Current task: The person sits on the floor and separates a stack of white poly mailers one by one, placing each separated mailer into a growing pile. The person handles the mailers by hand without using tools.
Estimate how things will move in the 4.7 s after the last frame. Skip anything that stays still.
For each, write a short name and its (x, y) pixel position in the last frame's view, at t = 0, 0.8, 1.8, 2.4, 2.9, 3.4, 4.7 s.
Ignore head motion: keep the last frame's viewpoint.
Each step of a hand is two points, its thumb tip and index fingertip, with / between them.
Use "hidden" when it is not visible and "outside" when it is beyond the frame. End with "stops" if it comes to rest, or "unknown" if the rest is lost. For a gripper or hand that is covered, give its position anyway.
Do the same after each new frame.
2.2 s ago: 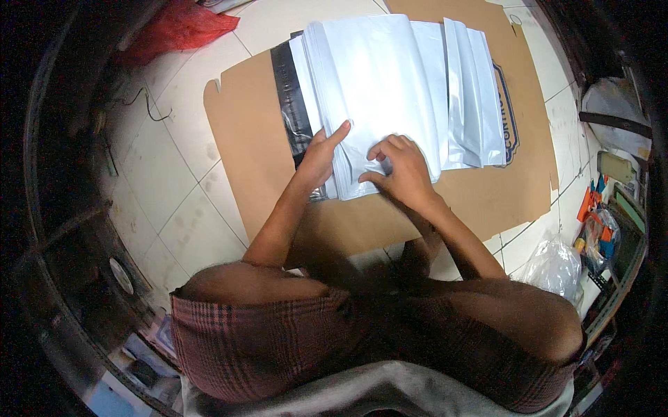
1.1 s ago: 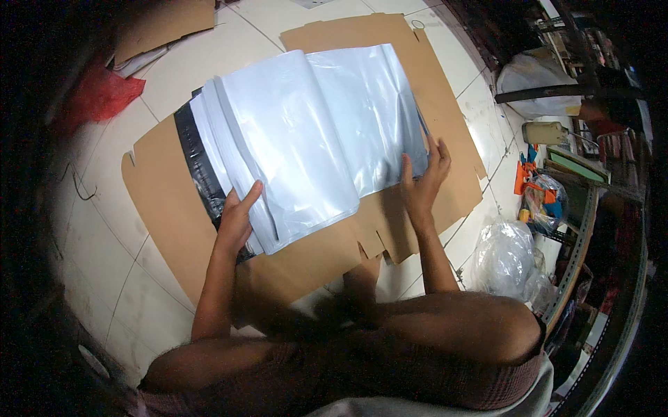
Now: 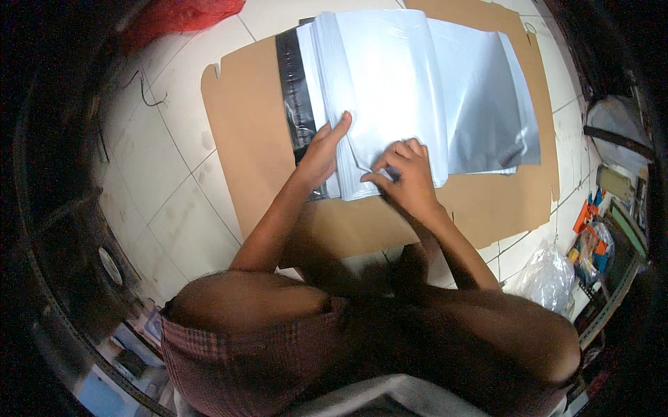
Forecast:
white poly mailer: (388, 94) (478, 100) hidden hidden hidden hidden hidden
white poly mailer: hidden (395, 93) (473, 102) hidden hidden hidden hidden
white poly mailer: hidden hidden (387, 95) (478, 102) hidden hidden hidden
white poly mailer: hidden hidden hidden (388, 98) (494, 103) (477, 104) hidden
left hand: (346, 112)/(359, 114) (344, 115)/(362, 120) (329, 111)/(352, 112) (353, 122)/(356, 119) (359, 126)/(357, 121) (331, 109)/(352, 109) (341, 118)/(351, 118)
right hand: (368, 182)/(384, 169) (373, 176)/(383, 173) (396, 166)/(401, 158) (379, 175)/(387, 157) (556, 184)/(554, 183) (371, 175)/(383, 162) (482, 139)/(474, 135)

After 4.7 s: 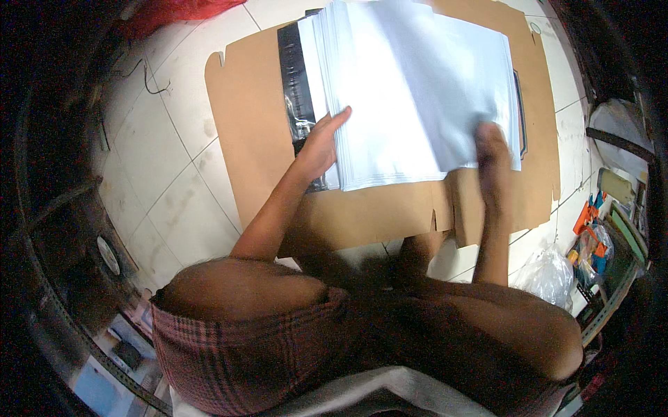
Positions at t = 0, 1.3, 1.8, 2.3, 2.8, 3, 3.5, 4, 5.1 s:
white poly mailer: hidden (391, 86) (492, 97) (485, 96) hidden hidden hidden hidden hidden
white poly mailer: hidden hidden (390, 95) (403, 86) (490, 97) (490, 97) (490, 97) (490, 97) hidden
white poly mailer: hidden hidden hidden hidden (390, 97) (390, 97) (390, 97) (388, 89) (481, 96)
left hand: (346, 107)/(355, 109) (348, 112)/(355, 110) (348, 116)/(352, 113) (347, 112)/(355, 111) (347, 119)/(349, 118) (343, 119)/(343, 117) (348, 120)/(352, 116) (350, 116)/(351, 115) (355, 113)/(362, 113)
right hand: (486, 134)/(478, 130) (371, 163)/(390, 138) (531, 154)/(537, 148) (417, 143)/(421, 143) (524, 225)/(523, 189) (452, 249)/(446, 223) (434, 195)/(445, 168) (372, 165)/(386, 150) (379, 166)/(393, 138)

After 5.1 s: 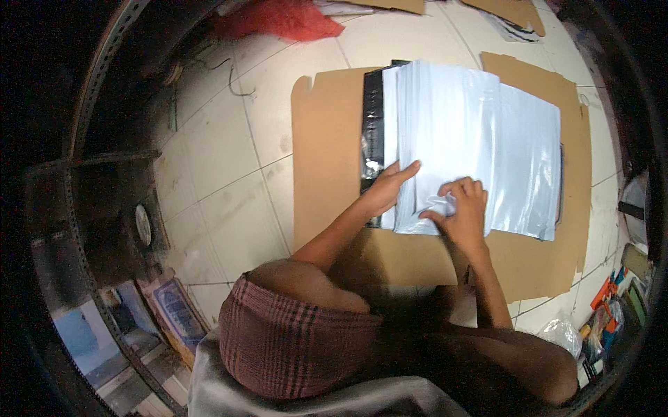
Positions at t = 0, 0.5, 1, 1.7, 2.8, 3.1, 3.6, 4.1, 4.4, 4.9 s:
white poly mailer: (456, 144) (540, 153) (530, 164) hidden hidden hidden hidden hidden hidden hidden
white poly mailer: hidden (453, 150) (453, 146) (531, 166) hidden hidden hidden hidden hidden hidden
white poly mailer: hidden hidden hidden (452, 148) (532, 161) hidden hidden hidden hidden hidden
white poly mailer: hidden hidden hidden hidden (463, 141) (532, 165) (531, 159) hidden hidden hidden
white poly mailer: hidden hidden hidden hidden hidden (451, 152) (462, 144) (529, 166) hidden hidden
white poly mailer: hidden hidden hidden hidden hidden hidden hidden (449, 147) (496, 153) (526, 164)
white poly mailer: hidden hidden hidden hidden hidden hidden hidden hidden (434, 165) (456, 148)
left hand: (418, 161)/(423, 162) (416, 163)/(417, 162) (404, 148)/(421, 154) (407, 153)/(416, 156) (417, 170)/(416, 162) (414, 167)/(414, 162) (414, 169)/(413, 161) (406, 156)/(416, 157) (419, 172)/(416, 160) (424, 168)/(422, 165)
right hand: (429, 213)/(447, 190) (572, 221)/(570, 218) (428, 201)/(442, 195) (428, 211)/(444, 191) (500, 197)/(499, 195) (526, 223)/(539, 216) (497, 192)/(492, 190) (425, 209)/(440, 194) (526, 202)/(523, 195) (433, 207)/(449, 196)

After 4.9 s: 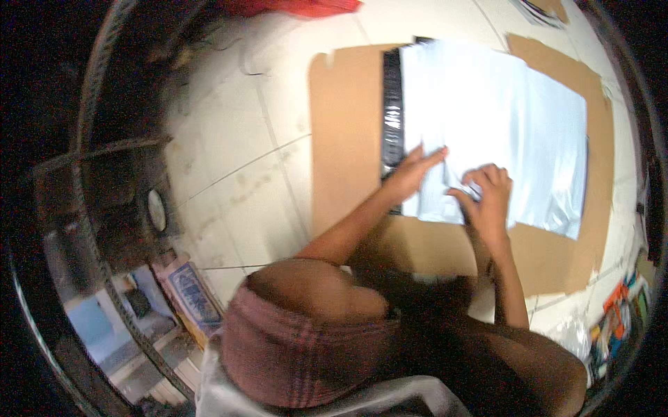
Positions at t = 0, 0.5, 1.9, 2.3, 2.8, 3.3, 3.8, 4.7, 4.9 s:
white poly mailer: (478, 130) (558, 148) hidden hidden hidden hidden hidden hidden hidden
white poly mailer: hidden hidden (507, 131) (552, 146) hidden hidden hidden hidden hidden
white poly mailer: hidden hidden (456, 147) (456, 147) (542, 131) (556, 149) hidden hidden hidden
white poly mailer: hidden hidden hidden hidden (468, 144) (479, 123) (557, 147) hidden hidden
left hand: (445, 150)/(442, 148) (432, 149)/(431, 144) (432, 146)/(432, 142) (434, 148)/(433, 142) (441, 158)/(433, 142) (435, 144)/(434, 139) (442, 156)/(434, 141) (443, 157)/(434, 142) (439, 150)/(436, 144)
right hand: (454, 193)/(471, 181) (591, 198)/(601, 196) (550, 193)/(545, 193) (478, 203)/(507, 171) (587, 203)/(583, 198) (455, 190)/(467, 180) (530, 203)/(552, 188) (470, 192)/(488, 174) (506, 182)/(507, 177)

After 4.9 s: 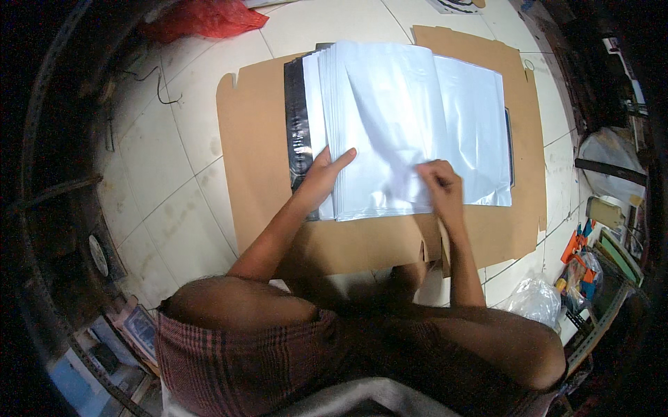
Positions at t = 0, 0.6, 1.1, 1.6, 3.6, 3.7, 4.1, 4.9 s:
white poly mailer: (395, 120) (475, 132) hidden hidden hidden hidden hidden hidden
white poly mailer: hidden (386, 125) (408, 119) (471, 129) hidden hidden hidden hidden
white poly mailer: hidden hidden (362, 147) (380, 122) hidden hidden hidden hidden
white poly mailer: hidden hidden hidden hidden (388, 126) (389, 124) (483, 135) hidden
white poly mailer: hidden hidden hidden hidden hidden hidden (387, 129) (480, 121)
left hand: (354, 151)/(352, 145) (331, 135)/(347, 136) (329, 133)/(343, 136) (333, 141)/(339, 144) (331, 142)/(344, 147) (334, 143)/(346, 147) (353, 150)/(352, 145) (348, 151)/(349, 147)
right hand: (427, 171)/(428, 165) (366, 191)/(384, 177) (461, 170)/(451, 160) (368, 183)/(381, 166) (362, 184)/(380, 164) (365, 181)/(381, 166) (555, 196)/(557, 193) (522, 176)/(517, 168)

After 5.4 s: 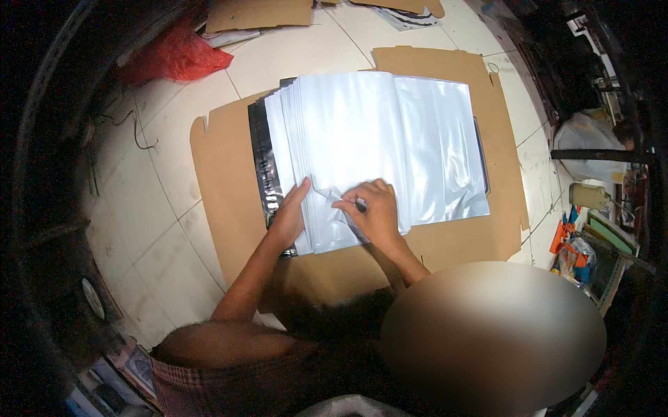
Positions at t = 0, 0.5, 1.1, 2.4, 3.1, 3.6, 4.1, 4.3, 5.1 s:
white poly mailer: (350, 154) (451, 146) hidden hidden hidden hidden hidden hidden hidden
white poly mailer: hidden (359, 157) (454, 137) hidden hidden hidden hidden hidden hidden
white poly mailer: hidden hidden hidden (365, 148) (446, 150) hidden hidden hidden hidden
white poly mailer: hidden hidden hidden hidden (359, 148) (446, 150) hidden hidden hidden
white poly mailer: hidden hidden hidden hidden hidden (356, 154) (454, 142) (463, 156) hidden
left hand: (308, 177)/(321, 175) (325, 186)/(324, 179) (321, 182)/(320, 180) (319, 178)/(324, 173) (318, 178)/(323, 176) (322, 181)/(326, 177) (321, 180)/(323, 177) (317, 180)/(316, 179) (325, 187)/(320, 182)
right hand: (342, 206)/(352, 199) (435, 190)/(451, 168) (505, 177)/(512, 173) (370, 189)/(373, 184) (342, 196)/(352, 194) (363, 208)/(387, 178) (504, 177)/(510, 173) (373, 198)/(382, 182) (340, 217)/(353, 205)

